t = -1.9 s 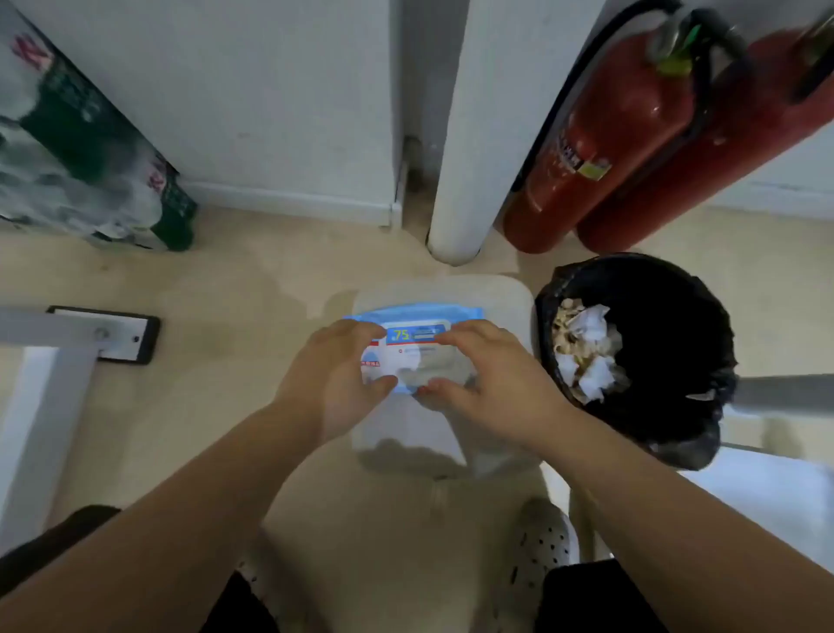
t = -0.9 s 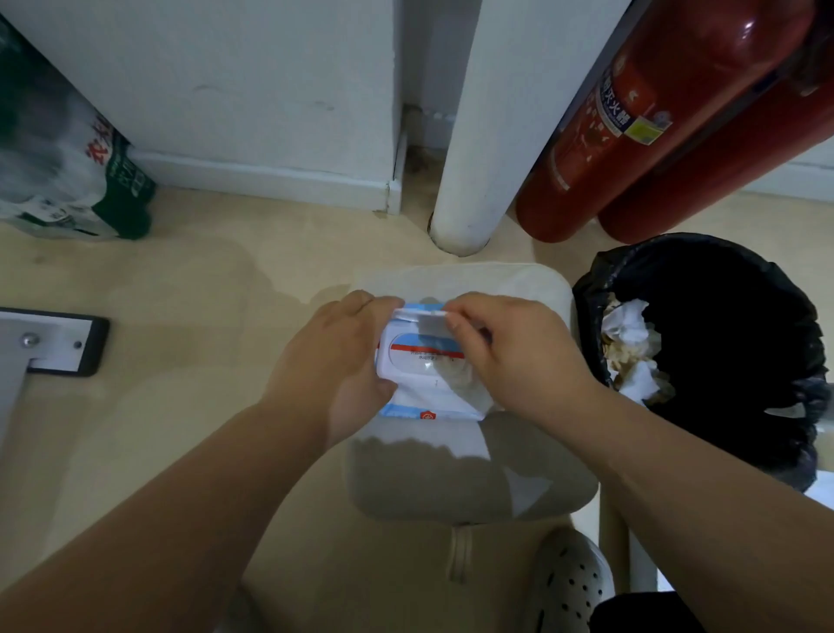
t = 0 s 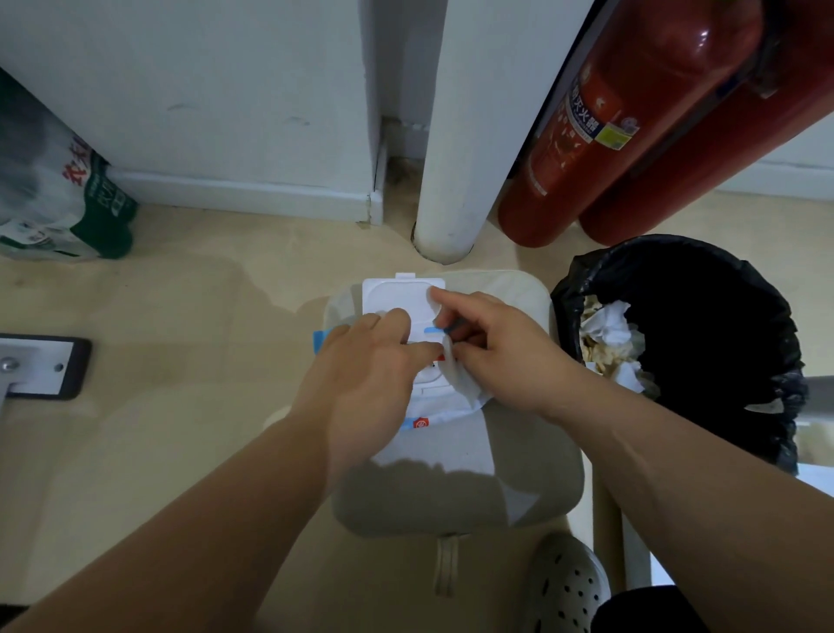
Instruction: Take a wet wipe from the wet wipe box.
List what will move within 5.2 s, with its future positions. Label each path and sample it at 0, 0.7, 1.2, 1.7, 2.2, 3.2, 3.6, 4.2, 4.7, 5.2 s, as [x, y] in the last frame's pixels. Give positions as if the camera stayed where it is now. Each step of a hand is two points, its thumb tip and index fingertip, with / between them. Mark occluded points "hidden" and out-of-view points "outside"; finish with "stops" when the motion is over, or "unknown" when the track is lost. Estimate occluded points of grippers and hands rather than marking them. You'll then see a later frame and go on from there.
blue and white wet wipe pack: [425, 372] [383, 382] [350, 394] [360, 403] [360, 407] [361, 405] [380, 404] [394, 414] [445, 394] [461, 413]
white wet wipe: hidden hidden hidden hidden hidden [392, 364] [421, 334] [449, 313] [523, 300] [506, 295]
left hand: [393, 380]/[428, 359] [345, 386]/[350, 395] [345, 387]/[357, 395] [348, 378]/[371, 370] [346, 374]/[369, 369] [354, 370]/[368, 362] [357, 371]/[374, 358] [383, 379]/[377, 339] [444, 423]/[429, 388] [433, 365]/[412, 379]
right hand: [457, 342]/[430, 291] [424, 354]/[412, 320] [401, 366]/[400, 368] [410, 377]/[410, 364] [413, 347]/[418, 358] [407, 360]/[407, 358] [444, 310]/[441, 322] [482, 296]/[479, 307] [544, 250]/[530, 269] [529, 270]/[527, 265]

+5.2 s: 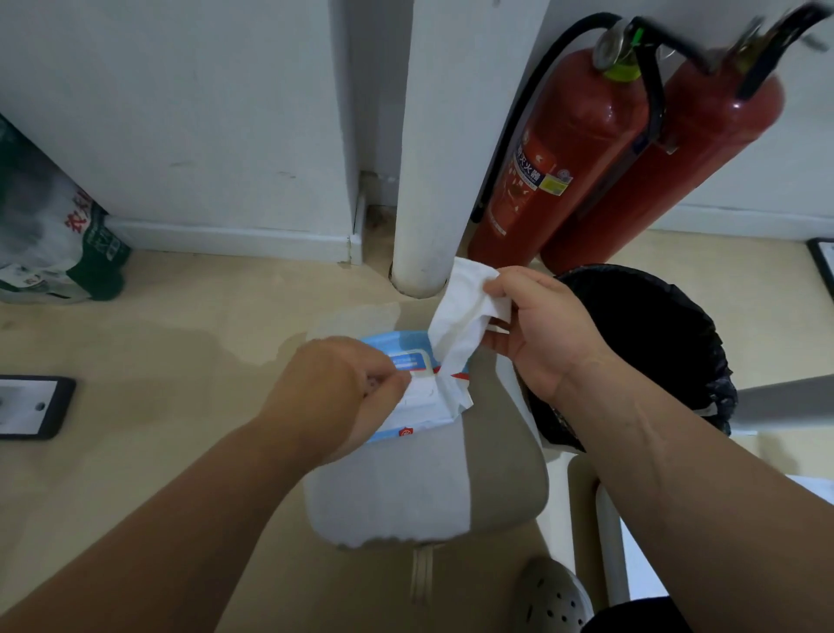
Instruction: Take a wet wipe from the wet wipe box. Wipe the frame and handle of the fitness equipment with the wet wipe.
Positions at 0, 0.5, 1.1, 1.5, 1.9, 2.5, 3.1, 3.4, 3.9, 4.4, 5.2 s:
blue and white wet wipe pack: [408, 384] [365, 408] [365, 408] [365, 408] [365, 408] [365, 408] [365, 408] [365, 408] hidden hidden hidden
white wet wipe: [464, 313] [400, 343] [388, 347] [391, 302] hidden hidden hidden hidden hidden hidden hidden
left hand: [401, 375]/[385, 393] [382, 348]/[383, 355] [381, 349]/[374, 334] [358, 296]/[366, 253] unknown
right hand: [483, 292]/[479, 286] [425, 325]/[428, 323] [407, 333]/[402, 316] [428, 303]/[405, 260] unknown

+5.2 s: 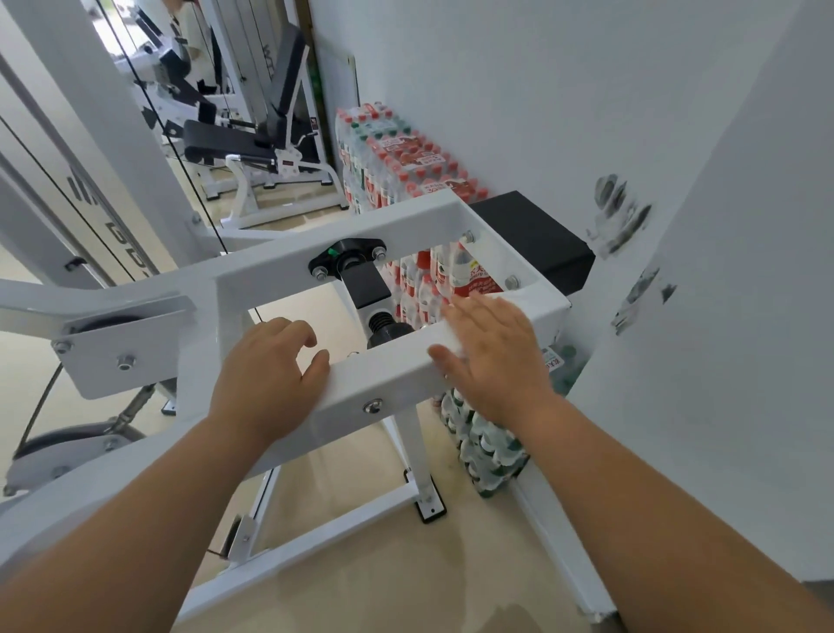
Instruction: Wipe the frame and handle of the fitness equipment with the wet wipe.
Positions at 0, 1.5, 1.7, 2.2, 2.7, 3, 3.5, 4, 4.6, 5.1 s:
white wet wipe: [502, 308] [483, 364] [580, 339] [550, 322] [557, 322] [569, 312] [486, 317] [385, 357] [196, 412] [173, 378]
left hand: [318, 354]/[308, 351] [364, 344]/[355, 343] [386, 346]/[377, 336] [483, 316]/[471, 302] [483, 315]/[475, 303] [444, 299]/[447, 292] [212, 408]/[213, 399] [134, 499]/[152, 462] [59, 502]/[95, 476] [99, 436]/[103, 458]
right hand: [433, 342]/[446, 303] [425, 362]/[492, 347] [537, 295]/[577, 308] [523, 315]/[567, 283] [536, 320]/[572, 298] [465, 337]/[517, 287] [388, 352]/[429, 310] [299, 402]/[362, 340] [118, 464]/[208, 368] [127, 472]/[155, 380]

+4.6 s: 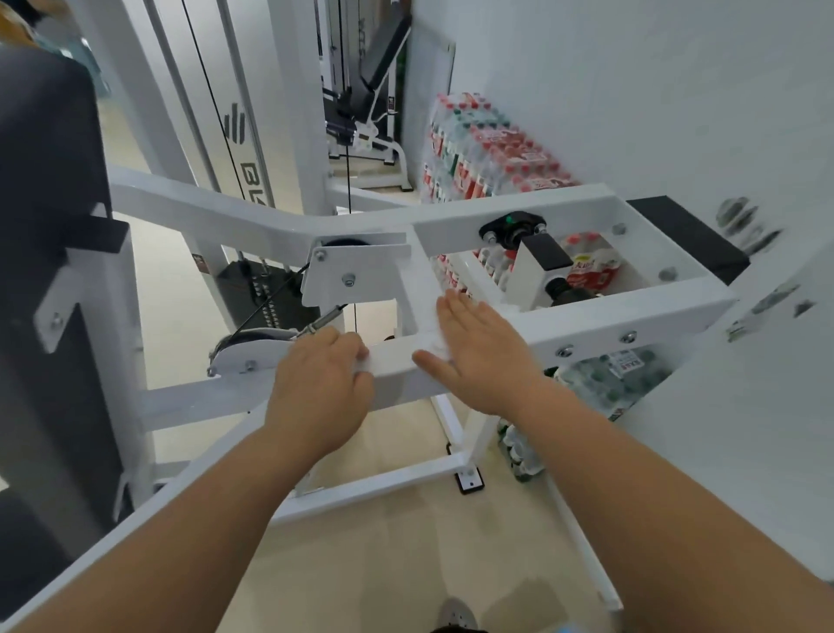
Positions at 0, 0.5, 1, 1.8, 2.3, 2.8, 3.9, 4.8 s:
white wet wipe: [453, 324] [426, 295] [429, 290] [416, 290] [454, 332] [504, 352] [656, 334] [523, 382]
left hand: [357, 370]/[359, 361] [362, 331]/[358, 349] [362, 333]/[354, 342] [361, 334]/[354, 351] [363, 338]/[359, 352] [415, 335]/[408, 327] [552, 320]/[537, 304] [344, 385]/[339, 364]
right hand: [419, 348]/[441, 294] [405, 358]/[397, 296] [428, 372]/[391, 311] [403, 359]/[407, 339] [407, 424]/[421, 340] [454, 352]/[518, 328] [644, 319]/[662, 323] [486, 328]/[529, 345]

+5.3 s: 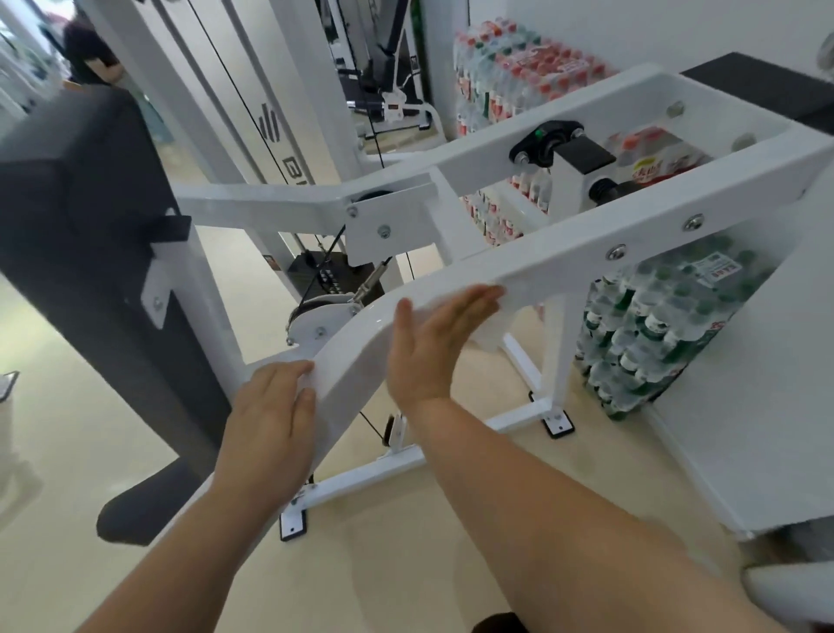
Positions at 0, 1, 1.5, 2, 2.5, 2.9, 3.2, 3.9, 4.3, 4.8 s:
white wet wipe: [482, 321] [424, 290] [342, 349] [145, 573] outside outside outside outside outside outside
left hand: [305, 389]/[310, 368] [238, 438]/[239, 429] [169, 549]/[165, 519] outside outside outside outside outside outside outside
right hand: [404, 296]/[478, 287] [371, 343]/[393, 295] [298, 419]/[311, 360] outside/[89, 608] outside outside outside outside outside outside

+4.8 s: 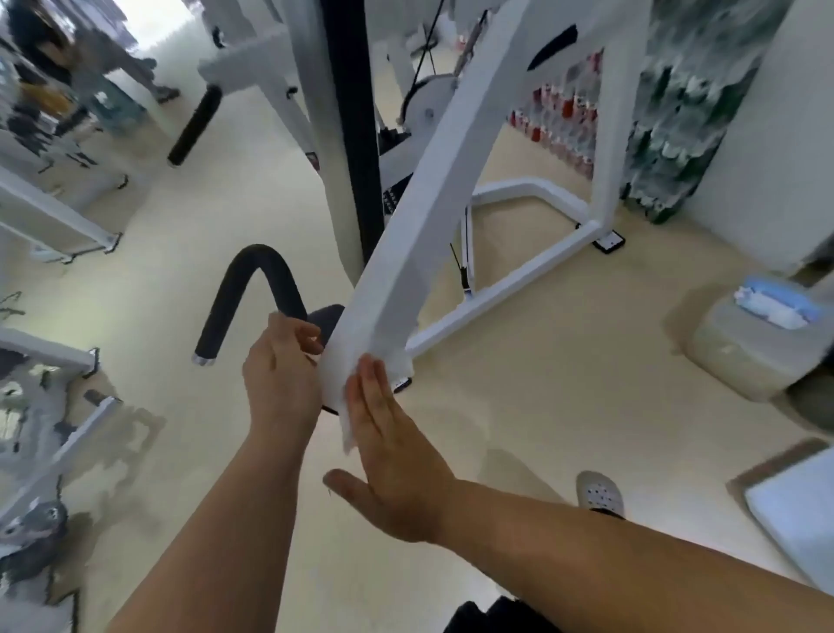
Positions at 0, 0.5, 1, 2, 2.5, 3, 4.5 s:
white wet wipe: [365, 371] [402, 341] [424, 279] [527, 64] [537, 47] outside [373, 243]
left hand: [275, 318]/[322, 337] [296, 332]/[340, 355] [295, 307]/[339, 345] [442, 68]/[450, 85] [448, 63]/[449, 79] [443, 55]/[449, 70] [302, 260]/[301, 284]
right hand: [324, 462]/[355, 374] [323, 386]/[394, 324] [341, 331]/[403, 274] [480, 65]/[510, 62] [491, 51]/[519, 46] [503, 20]/[504, 0] [325, 326]/[346, 293]

